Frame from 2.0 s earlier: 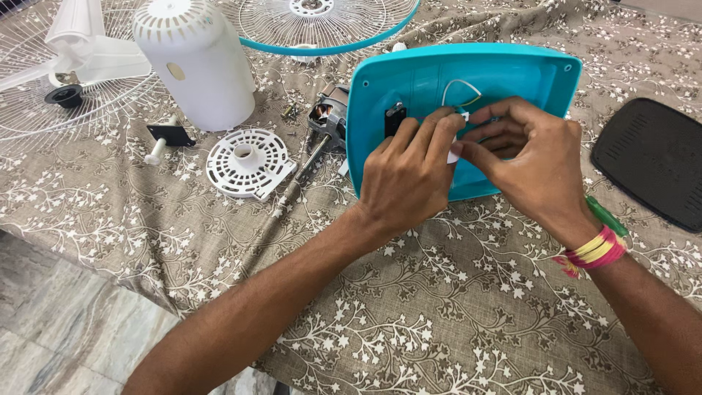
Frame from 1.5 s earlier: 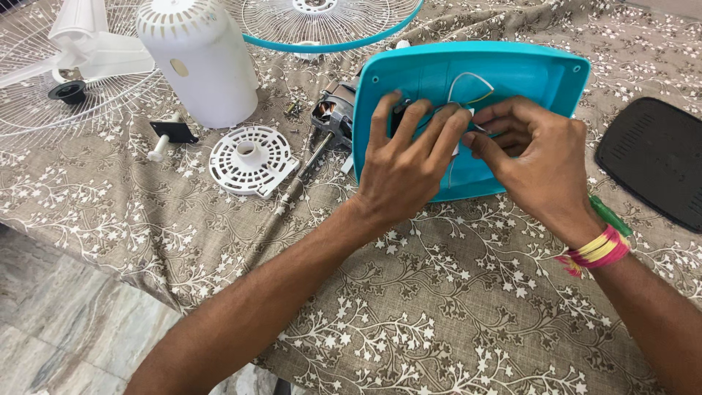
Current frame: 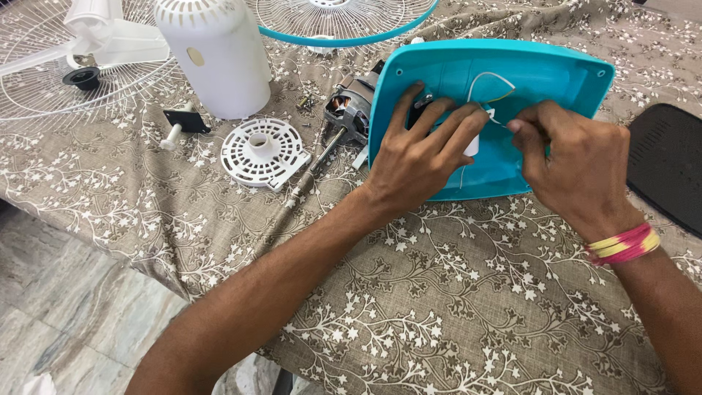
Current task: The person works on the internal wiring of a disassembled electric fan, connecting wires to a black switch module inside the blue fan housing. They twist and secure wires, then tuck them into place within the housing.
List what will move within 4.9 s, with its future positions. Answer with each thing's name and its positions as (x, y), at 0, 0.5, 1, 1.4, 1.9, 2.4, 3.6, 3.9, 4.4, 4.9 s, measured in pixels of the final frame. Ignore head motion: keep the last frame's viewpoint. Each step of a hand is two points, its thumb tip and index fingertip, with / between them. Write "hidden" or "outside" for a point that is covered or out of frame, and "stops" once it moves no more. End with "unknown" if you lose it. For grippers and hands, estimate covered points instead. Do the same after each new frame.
left hand: (470, 162)/(482, 118) (469, 158)/(483, 116) (470, 157)/(484, 118) (468, 155)/(483, 118) (467, 155)/(482, 119) (467, 152)/(482, 118) (464, 151)/(479, 120) (468, 153)/(477, 118) (469, 154)/(477, 120) (485, 170)/(480, 124)
right hand: (508, 118)/(519, 127) (506, 134)/(504, 145) (509, 146)/(519, 122) (505, 152)/(515, 136) (509, 141)/(517, 133) (517, 130)/(517, 132) (536, 97)/(543, 112) (537, 96)/(542, 109) (531, 97)/(538, 116) (526, 99)/(529, 108)

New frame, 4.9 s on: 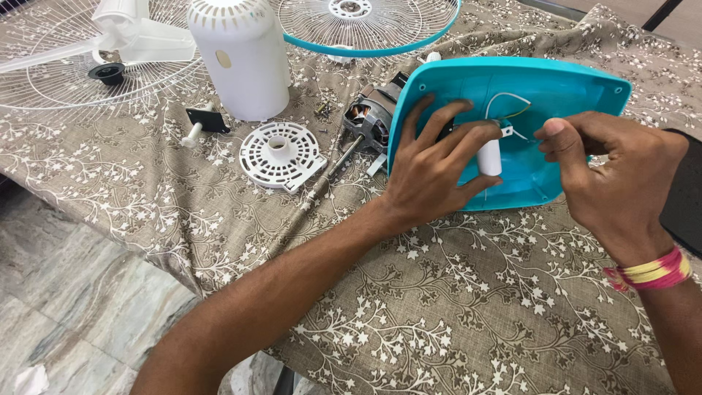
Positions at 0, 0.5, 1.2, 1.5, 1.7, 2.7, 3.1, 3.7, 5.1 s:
white cylindrical capacitor: (489, 157) (480, 181) (469, 186) (469, 186) (471, 191) (470, 188) (472, 191) stops
thin white wire: (520, 135) (511, 146) (486, 150) (486, 150) (490, 154) (485, 152) (487, 152) (490, 155) (489, 160)
left hand: (499, 183)/(497, 138) (478, 192)/(503, 155) (450, 156)/(460, 147) (438, 157)/(451, 151) (470, 175)/(473, 164) (458, 170)/(458, 166) (467, 175)/(479, 164) (469, 172)/(459, 178) (483, 179)/(472, 163)
right hand: (547, 116)/(549, 125) (541, 128)/(545, 139) (501, 210)/(493, 195) (494, 209)/(486, 198) (495, 188)/(488, 182) (494, 175)/(491, 172) (494, 176)/(491, 170) (487, 185)/(483, 176) (489, 179)/(487, 174)

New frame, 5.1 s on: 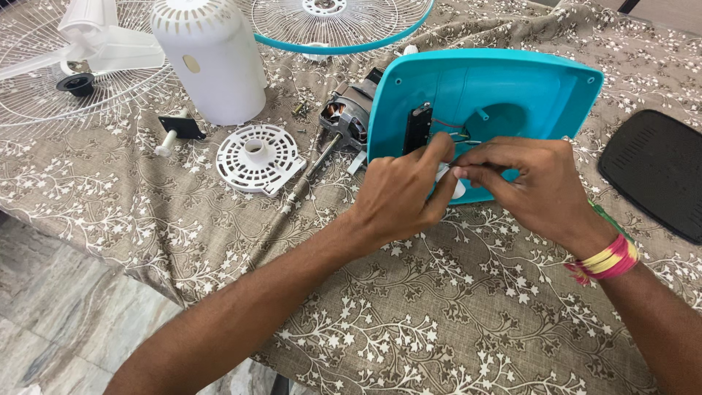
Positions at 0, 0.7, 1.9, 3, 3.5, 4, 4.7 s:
left hand: (454, 173)/(443, 157) (451, 161)/(437, 163) (452, 168)/(450, 162) (459, 168)/(450, 164) (453, 162)/(437, 171) (450, 155)/(437, 184) (452, 167)/(433, 177)
right hand: (462, 172)/(460, 167) (464, 176)/(461, 163) (467, 165)/(467, 156) (472, 162)/(471, 156) (463, 166)/(465, 159) (466, 165)/(469, 157) (457, 165)/(461, 159)

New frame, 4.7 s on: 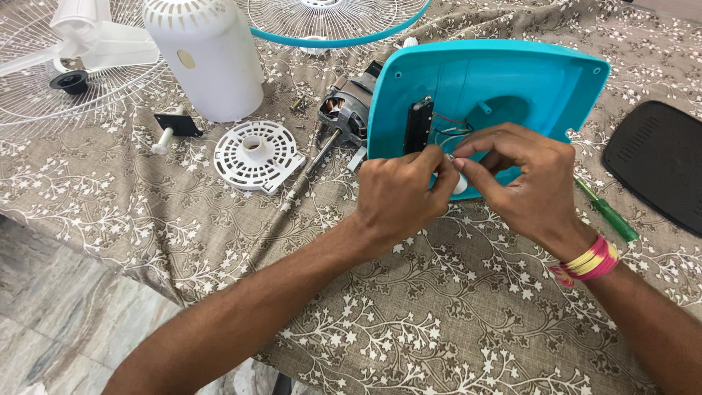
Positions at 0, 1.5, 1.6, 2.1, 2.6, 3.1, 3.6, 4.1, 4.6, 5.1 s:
white cylindrical capacitor: (456, 181) (442, 174) stops
thin white wire: (450, 148) (441, 137) (439, 135) (438, 135) (438, 134) (437, 136) (436, 139) (440, 146) (432, 147) (431, 146)
left hand: (454, 163)/(435, 174) (414, 152)/(431, 88) (415, 153)/(431, 89) (415, 152)/(431, 91) (414, 150)/(433, 92) (415, 149)/(432, 92) (424, 147)/(431, 92) (425, 137)/(427, 94) (420, 125)/(424, 92) (421, 124)/(424, 92)
right hand: (459, 160)/(463, 154) (448, 146)/(454, 145) (445, 146)/(451, 145) (442, 146)/(449, 146) (441, 146)/(446, 142) (438, 146)/(444, 144) (441, 151)/(444, 144) (431, 163)/(443, 142) (436, 153)/(437, 158) (438, 145)/(441, 151)

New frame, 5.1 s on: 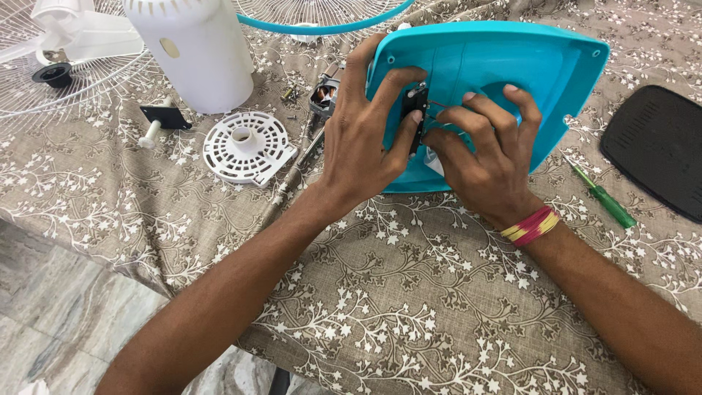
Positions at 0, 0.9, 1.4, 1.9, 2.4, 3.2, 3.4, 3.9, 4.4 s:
right hand: (434, 135)/(437, 141) (437, 141)/(441, 139) (437, 142)/(438, 145) (437, 143)/(437, 137) (439, 139)/(440, 137) (432, 152)/(434, 139) (428, 150)/(433, 142) (437, 135)/(434, 135) (436, 133)/(436, 126)

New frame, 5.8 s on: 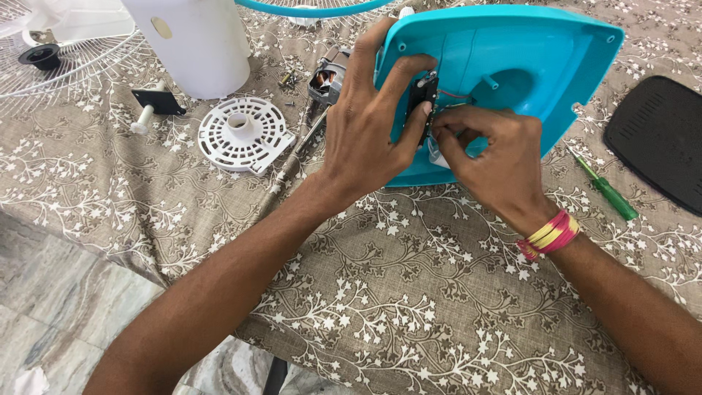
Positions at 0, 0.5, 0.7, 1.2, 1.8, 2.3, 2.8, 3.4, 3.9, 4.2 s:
right hand: (443, 131)/(437, 121) (439, 144)/(445, 120) (437, 139)/(442, 130) (440, 134)/(443, 135) (433, 146)/(440, 135) (441, 136)/(445, 135) (441, 131)/(443, 127) (440, 129)/(438, 123) (445, 129)/(447, 126) (442, 139)/(443, 140)

